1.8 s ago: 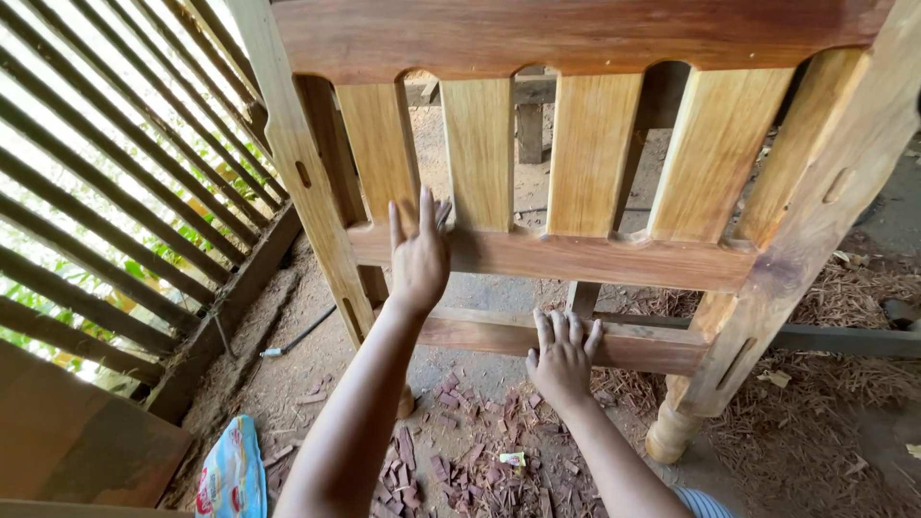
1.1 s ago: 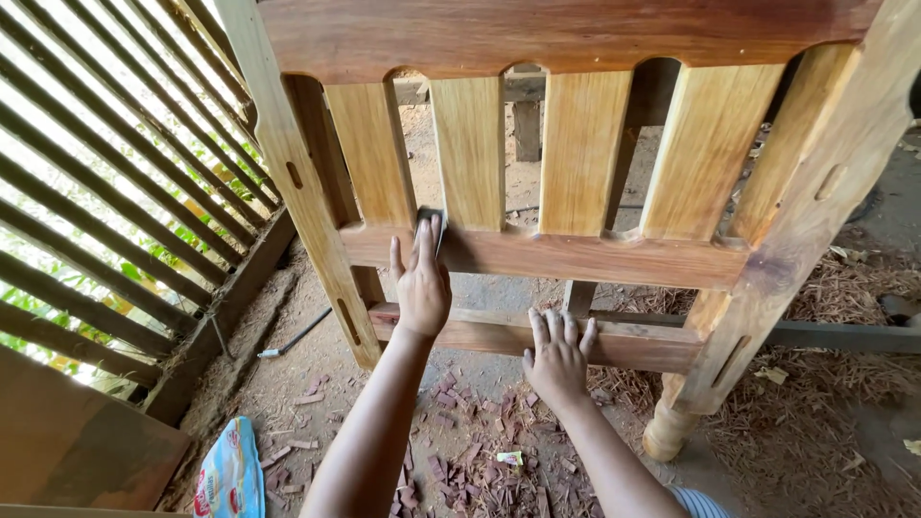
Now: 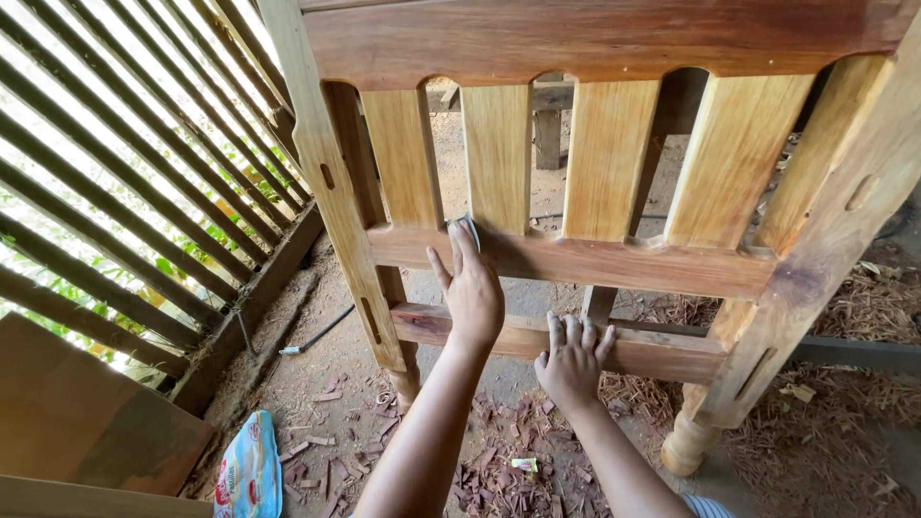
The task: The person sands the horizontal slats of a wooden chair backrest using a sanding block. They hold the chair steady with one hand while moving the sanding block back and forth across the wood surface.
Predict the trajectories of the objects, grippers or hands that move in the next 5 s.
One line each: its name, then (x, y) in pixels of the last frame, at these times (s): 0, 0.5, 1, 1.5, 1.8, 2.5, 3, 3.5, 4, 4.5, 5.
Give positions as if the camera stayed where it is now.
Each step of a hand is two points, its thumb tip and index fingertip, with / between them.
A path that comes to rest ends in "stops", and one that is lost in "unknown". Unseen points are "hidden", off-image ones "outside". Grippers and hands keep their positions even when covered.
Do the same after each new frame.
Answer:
grey sanding block: (465, 233) (457, 226) (470, 262) (483, 298) (491, 319) (544, 329) (561, 327) (550, 317) (463, 229) stops
left hand: (480, 258)/(453, 225) (473, 239)/(457, 196) (466, 242)/(501, 203) (464, 270)/(509, 231) (481, 329)/(473, 281) (502, 250)/(470, 199) (445, 266)/(397, 229) (457, 262)/(397, 259) (411, 255)/(427, 254) stops
right hand: (549, 348)/(555, 312) (548, 353)/(554, 314) (547, 351)/(552, 312) (546, 351)/(549, 312) (517, 345)/(538, 307) (547, 335)/(551, 330) (558, 333)/(556, 324) (545, 341)/(549, 316) (466, 260)/(443, 238) (461, 257)/(442, 238) (459, 255)/(439, 235)

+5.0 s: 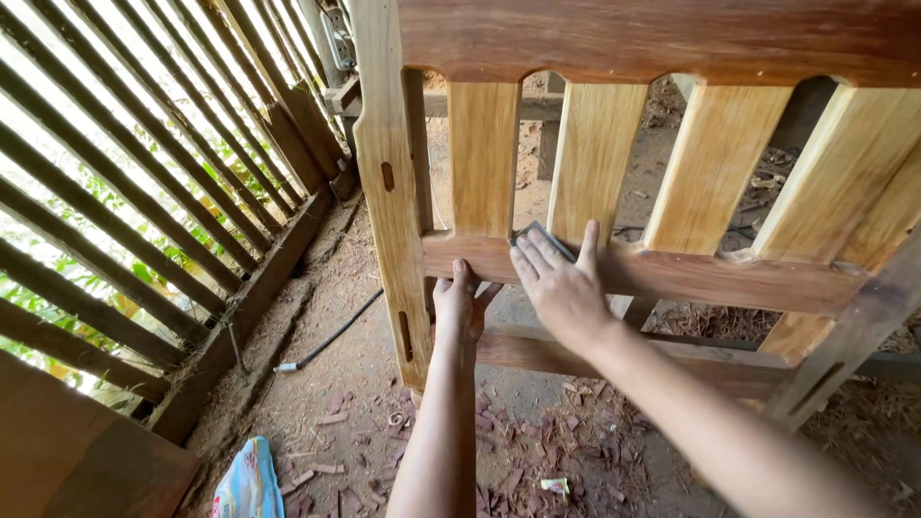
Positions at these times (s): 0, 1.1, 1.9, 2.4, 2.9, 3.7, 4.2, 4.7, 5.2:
grey sanding block: (538, 240) (543, 258) (620, 234) (631, 220) (626, 222) (627, 226) (628, 229) (623, 238) (624, 251)
right hand: (533, 261)/(510, 240) (551, 279)/(533, 251) (596, 246)/(647, 218) (588, 229)/(645, 198) (593, 230)/(657, 204) (622, 242)/(636, 208) (597, 224)/(681, 202) (575, 254)/(637, 216) (576, 285)/(636, 223)

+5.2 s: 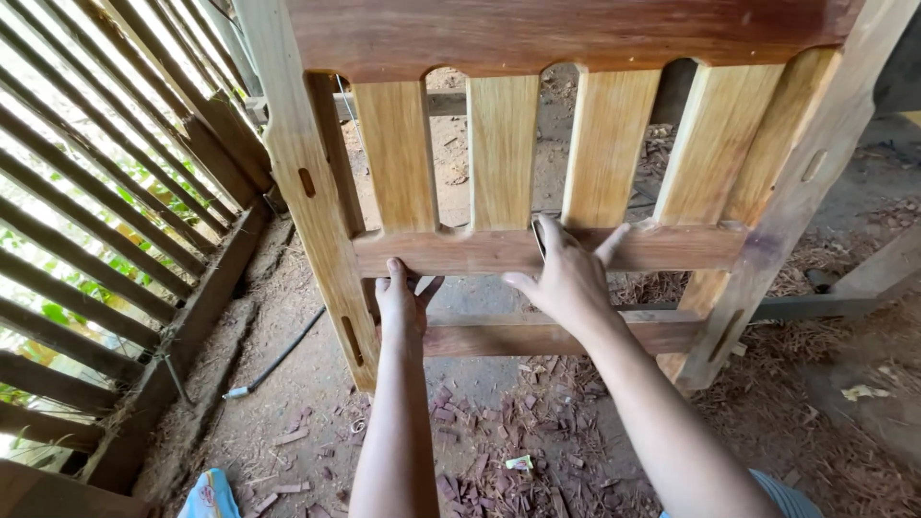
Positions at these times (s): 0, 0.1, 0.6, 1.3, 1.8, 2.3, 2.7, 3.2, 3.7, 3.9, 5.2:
grey sanding block: (541, 236) (540, 234) (541, 233) (543, 231) (580, 239) (562, 224) (547, 225) (546, 227) (548, 212) (541, 232) (571, 237)
right hand: (500, 273)/(550, 209) (506, 265)/(542, 202) (501, 253)/(541, 190) (550, 260)/(547, 220) (558, 266)/(561, 241) (545, 238)/(547, 230) (552, 231)/(554, 235) (550, 237)/(555, 235) (543, 231)/(551, 217) (537, 240)/(550, 227) (570, 255)/(562, 226)

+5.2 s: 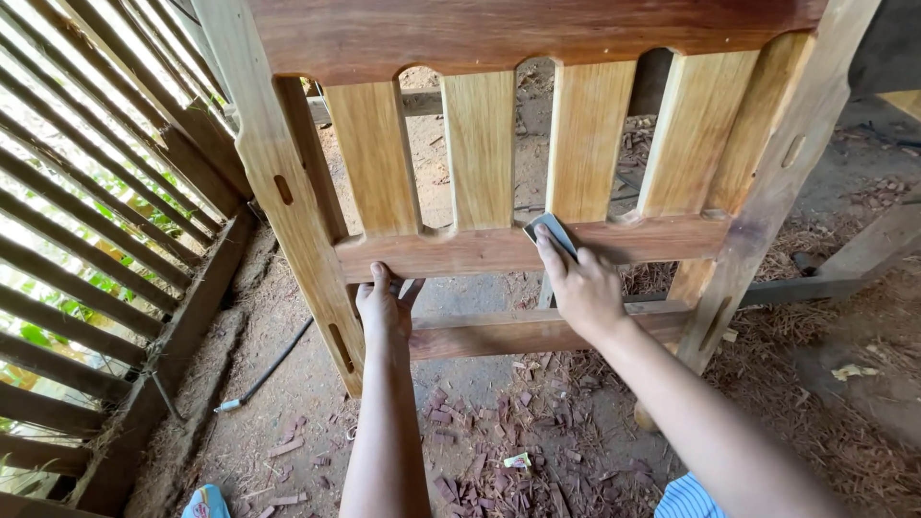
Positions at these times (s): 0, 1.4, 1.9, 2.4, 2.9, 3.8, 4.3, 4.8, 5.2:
grey sanding block: (551, 236) (520, 211) (531, 220) (554, 236) (552, 231) (534, 220) (526, 217) (539, 224) (531, 228)
right hand: (551, 253)/(542, 225) (511, 220)/(520, 206) (523, 235)/(529, 216) (568, 267)/(547, 233) (567, 259)/(531, 228) (527, 249)/(519, 215) (517, 238)/(524, 219) (544, 253)/(532, 229) (524, 254)/(522, 229)

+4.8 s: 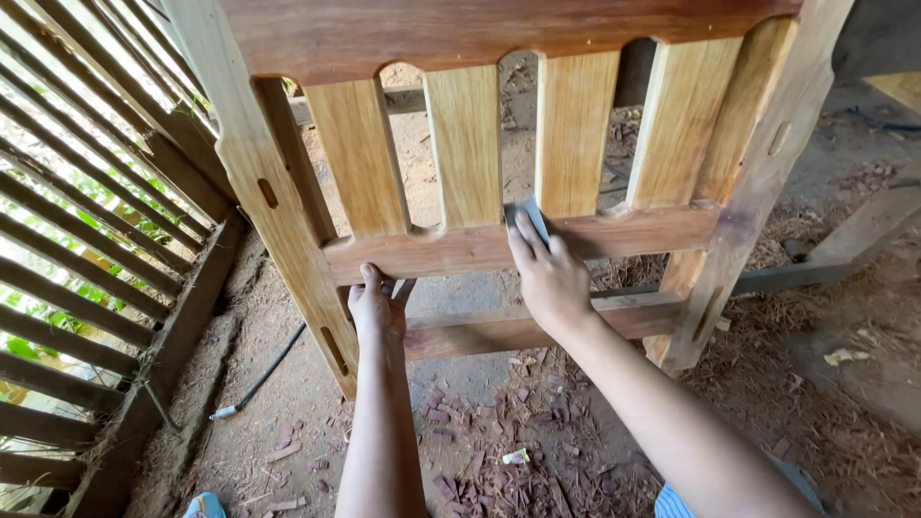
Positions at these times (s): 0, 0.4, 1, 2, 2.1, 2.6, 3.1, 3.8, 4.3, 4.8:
grey sanding block: (528, 219) (520, 223) (524, 210) (521, 207) (534, 221) (529, 218) (518, 201) (608, 254) (637, 240) (622, 252)
left hand: (361, 265)/(372, 259) (360, 267)/(369, 261) (361, 266)/(373, 263) (357, 266)/(369, 262) (359, 264)/(372, 264) (354, 266)/(366, 263) (353, 268)/(365, 267) (459, 260)/(415, 245) (567, 219)/(517, 177) (546, 278)/(527, 264)
right hand: (534, 248)/(521, 224) (515, 249)/(511, 224) (513, 239)/(506, 215) (535, 241)/(513, 220) (548, 250)/(525, 233) (541, 244)/(519, 226) (540, 247)/(527, 220) (606, 281)/(604, 262) (629, 274)/(636, 250) (627, 282)/(628, 260)

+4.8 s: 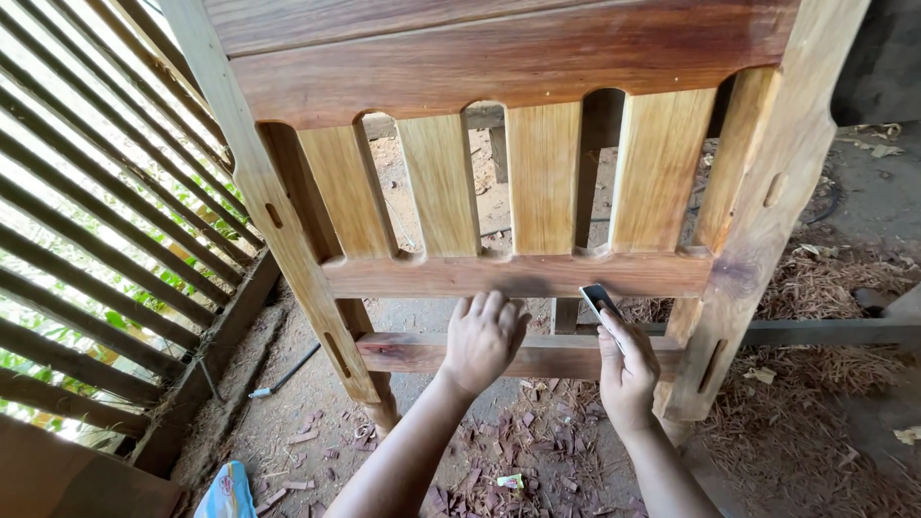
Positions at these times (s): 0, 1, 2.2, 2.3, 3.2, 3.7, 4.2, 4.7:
grey sanding block: (600, 304) (579, 313) (532, 338) (517, 339) (528, 247) (502, 270) (486, 283) (499, 271)
left hand: (525, 319)/(514, 302) (498, 297)/(462, 252) (500, 328)/(485, 305) (502, 336)/(490, 313) (390, 324)/(405, 318) (380, 316)/(404, 307) (373, 318)/(404, 302) (367, 321)/(395, 311)
right hand: (602, 335)/(605, 313) (583, 340)/(584, 319) (548, 348)/(535, 335) (528, 354)/(516, 340) (494, 272)/(512, 249) (479, 286)/(504, 255) (454, 303)/(504, 274) (470, 294)/(509, 266)

